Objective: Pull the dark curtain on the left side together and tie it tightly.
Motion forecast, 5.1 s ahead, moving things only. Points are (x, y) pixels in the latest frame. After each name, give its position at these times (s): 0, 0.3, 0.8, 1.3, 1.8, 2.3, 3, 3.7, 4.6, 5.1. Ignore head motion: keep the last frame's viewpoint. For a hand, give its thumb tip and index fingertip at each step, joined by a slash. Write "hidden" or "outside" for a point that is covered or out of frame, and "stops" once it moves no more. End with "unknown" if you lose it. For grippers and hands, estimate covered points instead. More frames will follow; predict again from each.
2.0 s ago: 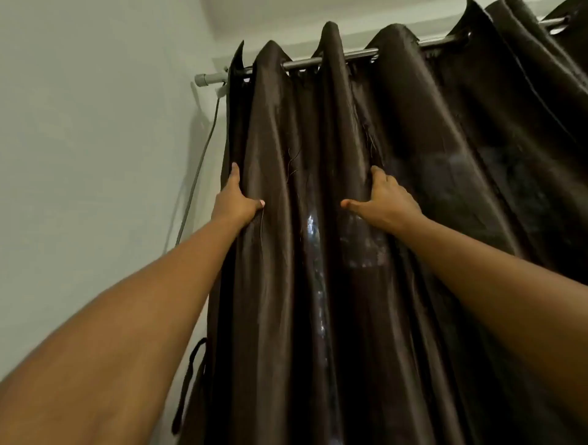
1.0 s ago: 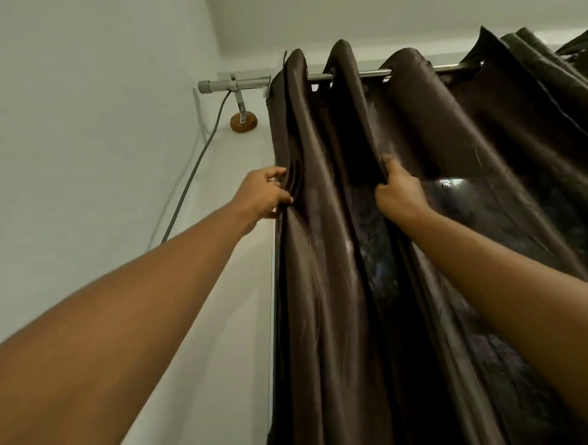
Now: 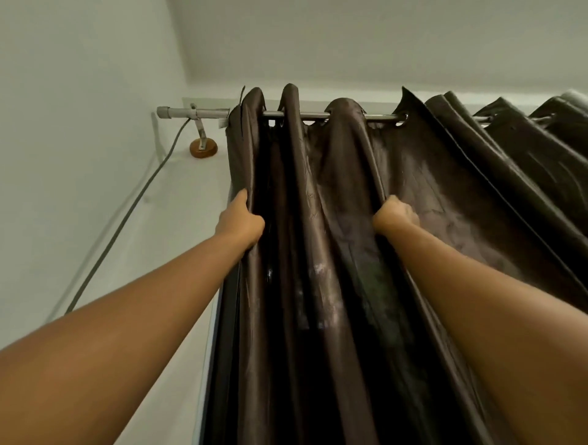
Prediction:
dark brown curtain: (340, 261) (271, 271) (290, 260) (361, 267) (249, 263) (273, 300) outside outside outside outside
left hand: (256, 221)/(248, 187) (213, 195)/(212, 183) (246, 214)/(216, 203) (345, 202)/(353, 194) (244, 179)/(254, 184) (262, 238)/(276, 250) outside/(251, 439) outside outside outside
right hand: (380, 218)/(393, 202) (260, 207)/(256, 187) (333, 229)/(346, 202) (393, 212)/(378, 201) (244, 204)/(236, 187) (294, 243)/(265, 252) outside outside outside outside

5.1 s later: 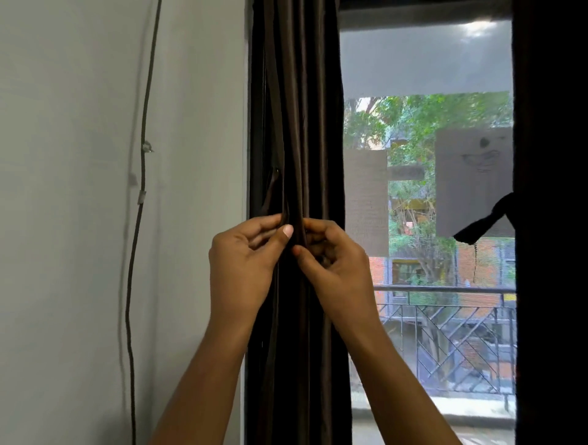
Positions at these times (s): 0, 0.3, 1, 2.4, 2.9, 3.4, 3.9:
dark brown curtain: (303, 225) (306, 233) (292, 235) (293, 253) (286, 251) (288, 249) (295, 249)
left hand: (291, 227)/(284, 210) (301, 221)/(284, 210) (257, 240)/(245, 227) (272, 240)/(267, 231) (254, 240)/(249, 231) (274, 250)/(269, 236) (279, 246)/(273, 238)
right hand: (295, 247)/(296, 222) (286, 278)/(276, 256) (300, 247)/(298, 235) (288, 273)/(279, 255) (301, 257)/(304, 240) (286, 272)/(286, 250) (289, 281)/(282, 260)

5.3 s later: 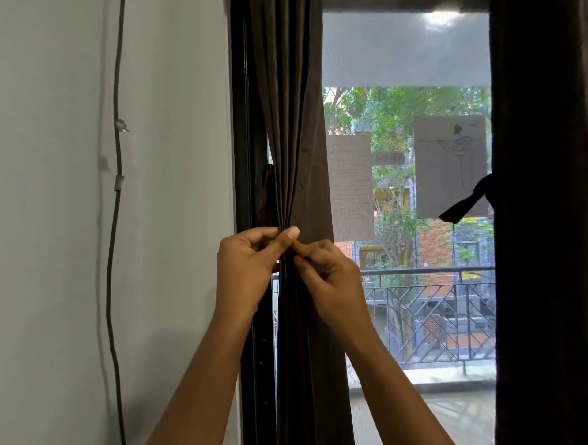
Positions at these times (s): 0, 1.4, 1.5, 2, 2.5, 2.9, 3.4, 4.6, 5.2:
dark brown curtain: (299, 225) (296, 223) (296, 224) (291, 230) (300, 224) (311, 221) (294, 222) (239, 223) (283, 224)
left hand: (293, 226)/(288, 225) (289, 229)/(285, 220) (286, 230)/(284, 221) (287, 227)/(277, 222) (281, 232)/(266, 226) (313, 234)/(298, 222) (297, 236)/(294, 234) (220, 229)/(209, 218) (281, 238)/(266, 219)
right hand: (296, 255)/(287, 237) (298, 252)/(295, 234) (295, 254)/(291, 234) (307, 252)/(299, 253) (335, 241)/(336, 243) (314, 247)/(317, 250) (296, 257)/(294, 242) (264, 237)/(267, 240) (290, 246)/(295, 250)

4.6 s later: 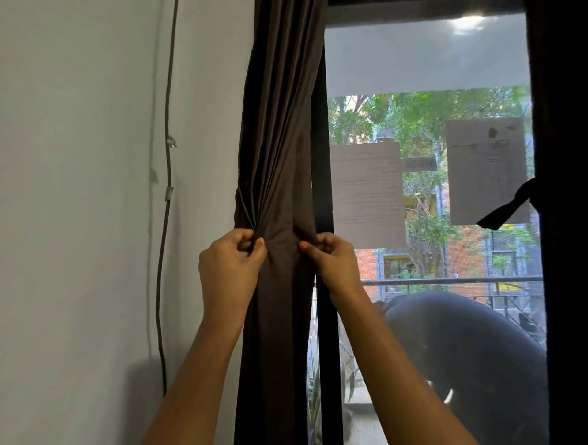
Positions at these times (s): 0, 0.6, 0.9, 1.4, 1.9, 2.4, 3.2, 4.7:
dark brown curtain: (277, 229) (324, 230) (331, 231) (331, 235) (322, 239) (302, 239) (315, 232) (319, 212)
left hand: (261, 235)/(251, 225) (322, 243)/(307, 226) (330, 252)/(317, 233) (322, 250)/(321, 239) (320, 249)/(308, 238) (289, 248)/(282, 241) (309, 249)/(304, 237) (298, 223)/(314, 209)
right hand: (300, 243)/(303, 246) (331, 252)/(336, 255) (337, 258)/(337, 252) (333, 273)/(331, 254) (331, 292)/(323, 280) (325, 251)/(329, 248) (323, 253)/(323, 234) (313, 214)/(321, 197)

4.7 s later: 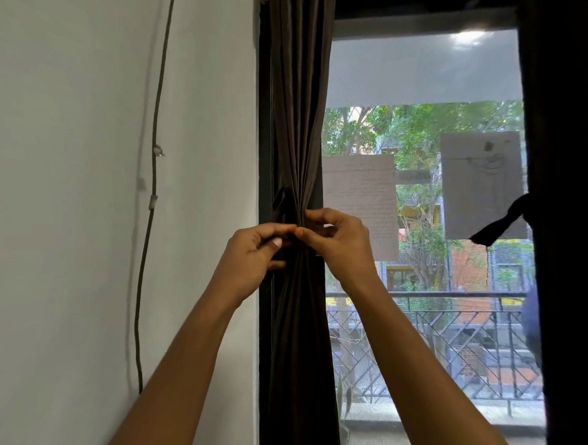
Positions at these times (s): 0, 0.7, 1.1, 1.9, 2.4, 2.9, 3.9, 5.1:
dark brown curtain: (301, 225) (304, 221) (303, 221) (301, 214) (288, 219) (289, 218) (304, 211) (304, 208)
dark brown fabric tie strap: (279, 209) (292, 238) (292, 234) (303, 228) (299, 233) (299, 230) (326, 203) (329, 187)
left hand: (279, 236)/(296, 221) (290, 219)/(289, 222) (289, 210)/(280, 181) (307, 211)/(284, 184) (291, 209)/(287, 211) (287, 205)/(287, 205) (301, 202)/(305, 202) (311, 178)/(308, 186)
right hand: (295, 227)/(304, 209) (305, 228)/(304, 214) (302, 226)/(303, 212) (301, 225)/(296, 215) (316, 241)/(295, 227) (302, 243)/(294, 235) (326, 210)/(321, 195) (329, 191)/(328, 180)

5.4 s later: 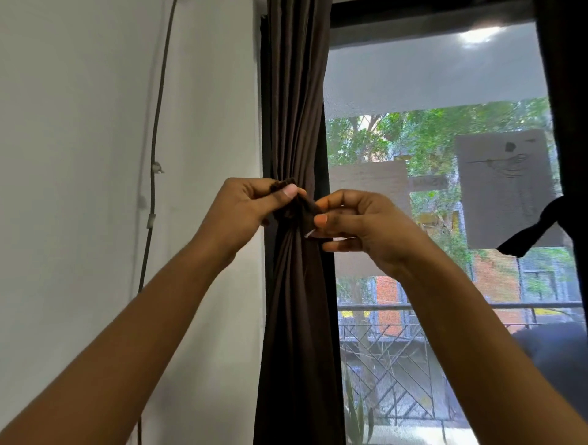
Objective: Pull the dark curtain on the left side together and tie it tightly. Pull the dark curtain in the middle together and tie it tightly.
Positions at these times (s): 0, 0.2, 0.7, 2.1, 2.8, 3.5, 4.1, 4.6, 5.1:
dark brown curtain: (296, 220) (294, 220) (289, 222) (296, 230) (301, 231) outside stops
dark brown patterned curtain: (571, 147) (571, 147) (571, 147) (571, 147) (571, 147) (571, 147) outside outside outside
dark brown fabric tie strap: (299, 197) (297, 203) (294, 226) (298, 219) (301, 222) hidden hidden hidden hidden
left hand: (294, 184)/(305, 186) (296, 195)/(298, 188) (283, 230)/(286, 223) (281, 251)/(278, 248) (297, 246)/(291, 238) outside outside (426, 16)/(407, 19) outside
right hand: (316, 221)/(317, 211) (301, 225)/(303, 199) (289, 232)/(297, 222) (323, 191)/(328, 185) (321, 209)/(321, 202) outside outside outside outside

